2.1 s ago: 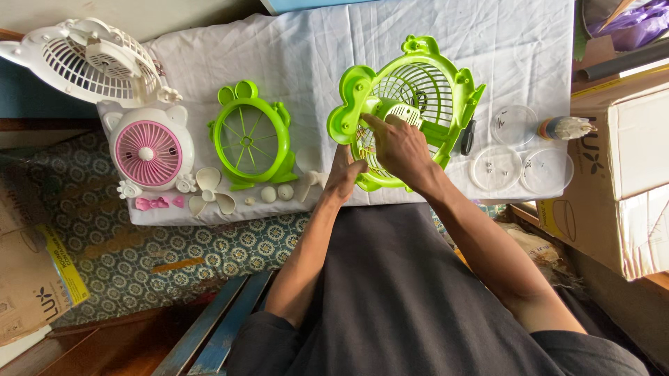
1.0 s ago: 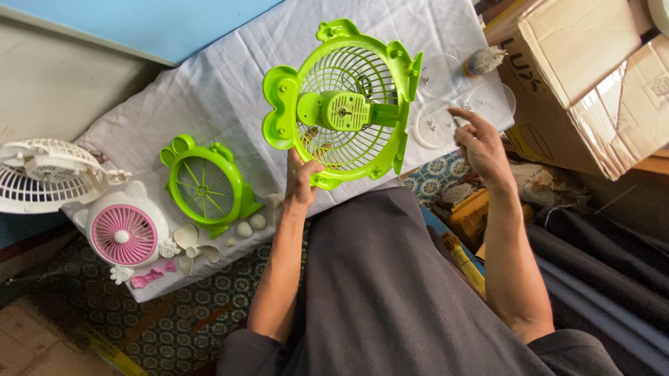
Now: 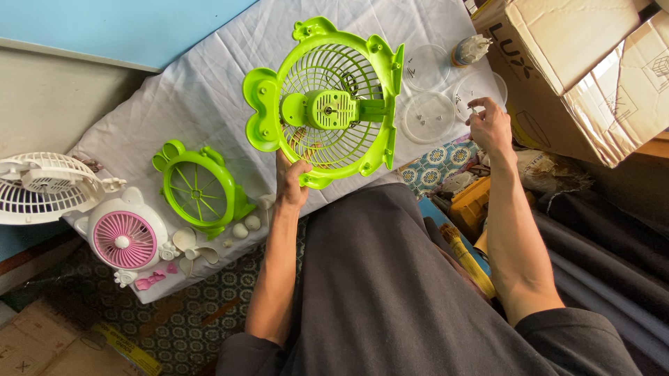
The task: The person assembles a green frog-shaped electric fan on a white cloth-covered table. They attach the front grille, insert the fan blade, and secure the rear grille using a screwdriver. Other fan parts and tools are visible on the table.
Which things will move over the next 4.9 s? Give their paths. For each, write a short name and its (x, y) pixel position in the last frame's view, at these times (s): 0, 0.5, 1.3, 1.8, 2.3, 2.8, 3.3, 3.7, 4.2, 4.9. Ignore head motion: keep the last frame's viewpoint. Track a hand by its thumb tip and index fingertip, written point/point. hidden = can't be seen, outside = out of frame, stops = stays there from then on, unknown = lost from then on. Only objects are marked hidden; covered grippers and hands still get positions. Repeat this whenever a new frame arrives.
green frog fan housing with motor: (327, 107) (326, 110) (325, 108) (324, 114) (327, 122) (326, 128) (334, 134) (339, 130) (349, 112) (354, 97)
dark-handled screwdriver: (476, 112) (480, 109) (465, 104) (376, 113) (309, 123) (303, 127) (308, 132) (313, 128) (326, 109) (336, 94)
small metal screw: hidden hidden (455, 99) (358, 99) (295, 122) (292, 127) hidden hidden hidden hidden
left hand: (306, 167)/(291, 130) (304, 168)/(292, 132) (303, 167)/(293, 133) (301, 173)/(292, 138) (301, 182)/(298, 145) (300, 188)/(299, 151) (307, 191)/(295, 147) (311, 187)/(306, 150) (327, 170)/(311, 129) (338, 159)/(315, 119)
right hand: (474, 117)/(471, 105) (474, 106)/(476, 105) (464, 106)/(457, 95) (369, 118)/(364, 102) (312, 124)/(313, 119) (307, 130)/(308, 123) (309, 134)/(317, 131) (316, 131)/(325, 128) (327, 107)/(338, 104) (342, 93)/(353, 90)

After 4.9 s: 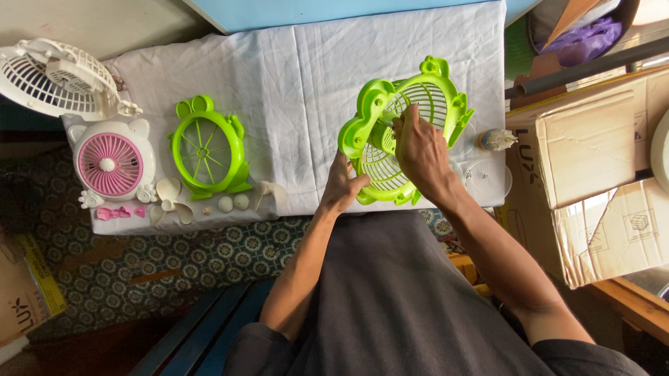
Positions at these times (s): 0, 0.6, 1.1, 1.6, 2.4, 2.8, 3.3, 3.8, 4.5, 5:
green frog fan housing with motor: (405, 133) (405, 129) (400, 126) (384, 128) (378, 130) (378, 130) (380, 129) (383, 132) (375, 130) (364, 129)
dark-handled screwdriver: (391, 123) (395, 122) (388, 119) (370, 122) (365, 124) (367, 124) hidden hidden (396, 114) (417, 134)
left hand: (368, 179)/(361, 136) (369, 176)/(358, 134) (365, 175)/(353, 132) (346, 176)/(339, 131) (342, 176)/(335, 134) (342, 177)/(336, 133) (343, 176)/(337, 133) (348, 176)/(339, 132) (340, 178)/(335, 138) (326, 181)/(322, 142)
right hand: (396, 125)/(406, 127) (392, 125)/(398, 108) (392, 118)/(403, 112) (367, 125)/(375, 108) (366, 130)/(368, 113) (361, 126)/(369, 110) (370, 132)/(355, 113) (380, 138)/(359, 116) (395, 117)/(389, 102) (407, 133)/(408, 121)

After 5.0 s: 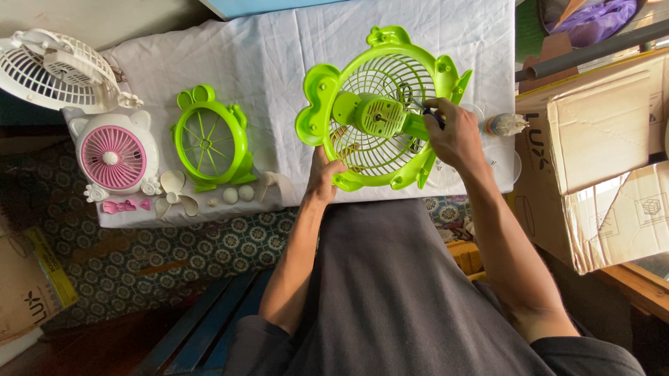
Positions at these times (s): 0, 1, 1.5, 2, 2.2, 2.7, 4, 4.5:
green frog fan housing with motor: (380, 113) (361, 113) (358, 113) (358, 112) (356, 114) (353, 114) (357, 116) (368, 118)
dark-handled screwdriver: (436, 117) (422, 122) (421, 125) (416, 125) (415, 126) (416, 128) (401, 131) (399, 130)
left hand: (342, 168)/(336, 128) (319, 172)/(322, 134) (319, 171)/(321, 132) (320, 172)/(319, 131) (318, 175)/(318, 134) (315, 176)/(321, 135) (321, 178)/(314, 135) (329, 178)/(324, 141)
right hand: (426, 116)/(426, 104) (416, 124)/(422, 112) (414, 128)/(421, 117) (414, 129)/(421, 119) (413, 129)/(421, 119) (412, 131)/(420, 119) (399, 132)/(406, 131) (394, 128)/(401, 138)

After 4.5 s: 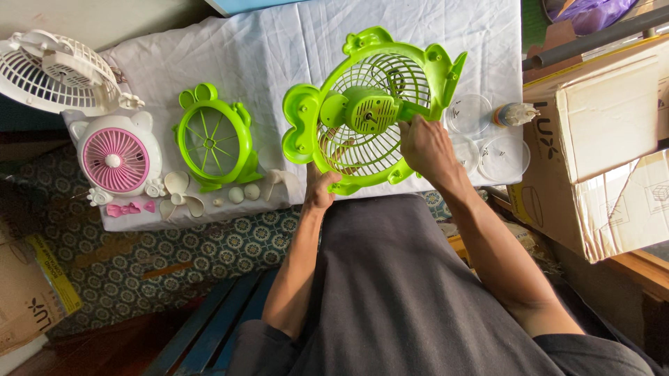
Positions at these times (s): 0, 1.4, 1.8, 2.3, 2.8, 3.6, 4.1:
dark-handled screwdriver: (406, 123) (403, 119) (404, 119) (405, 113) stops
left hand: (336, 174)/(329, 137) (342, 175)/(335, 147) (341, 174)/(335, 148) (341, 170)/(337, 146) (348, 169)/(344, 163) (342, 173)/(340, 152) (349, 170)/(344, 169)
right hand: (401, 121)/(407, 131) (400, 119)/(407, 125) (398, 118)/(408, 118) (401, 112)/(410, 111) (402, 110)/(407, 103) (407, 113)/(409, 113) (402, 112)/(409, 107)

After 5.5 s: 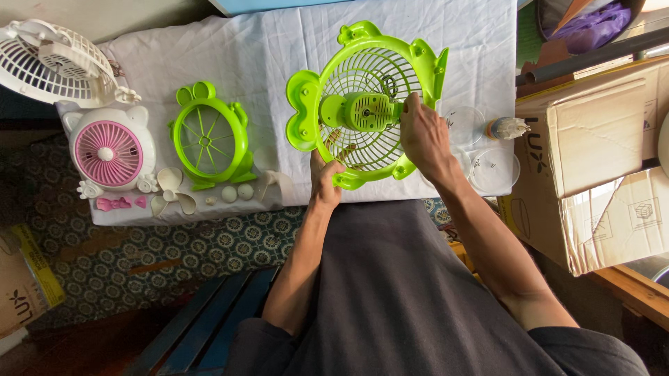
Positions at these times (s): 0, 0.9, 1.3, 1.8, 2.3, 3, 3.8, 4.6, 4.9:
dark-handled screwdriver: (405, 109) (403, 109) (404, 107) (406, 108) (408, 110) (414, 111) stops
left hand: (341, 164)/(339, 136) (335, 168)/(325, 134) (343, 166)/(343, 153) (329, 162)/(316, 123) (330, 163)/(320, 122) (332, 166)/(326, 128) stops
right hand: (402, 111)/(411, 110) (399, 114)/(408, 112) (401, 111)/(409, 109) (391, 109)/(401, 93) (394, 115)/(398, 100) (406, 105)/(401, 93) (412, 116)/(409, 99) (414, 116)/(412, 102) (416, 113)/(408, 98)

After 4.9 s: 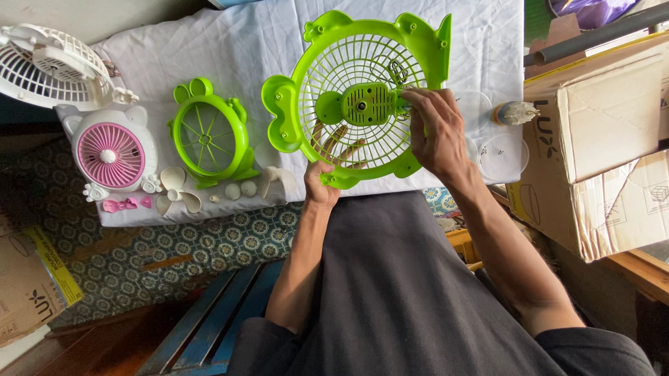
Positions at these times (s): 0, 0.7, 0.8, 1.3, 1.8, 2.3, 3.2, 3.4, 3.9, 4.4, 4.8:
green frog fan housing with motor: (359, 101) (353, 100) (353, 100) (349, 101) (359, 104) (364, 106) (382, 110) stops
dark-handled screwdriver: (408, 107) (410, 106) (409, 105) (428, 101) (400, 103) (385, 103) (389, 103) (389, 103) (392, 101) (396, 102) (390, 103)
left hand: (329, 167)/(323, 125) (325, 167)/(317, 123) (324, 166)/(317, 124) (320, 170)/(314, 127) (324, 175)/(315, 129) (330, 176)/(321, 133) (346, 175)/(339, 130) (346, 173)/(337, 130) (349, 172)/(347, 133) (351, 168)/(337, 123) (349, 169)/(342, 128)
right hand: (411, 105)/(401, 89) (408, 110)/(409, 89) (413, 108)/(410, 93) (438, 96)/(442, 91) (407, 105)/(413, 98) (388, 110)/(395, 103) (402, 105)/(402, 114) (394, 112)/(406, 118) (403, 105)/(404, 116) (401, 104)/(397, 102) (404, 108)/(397, 109)

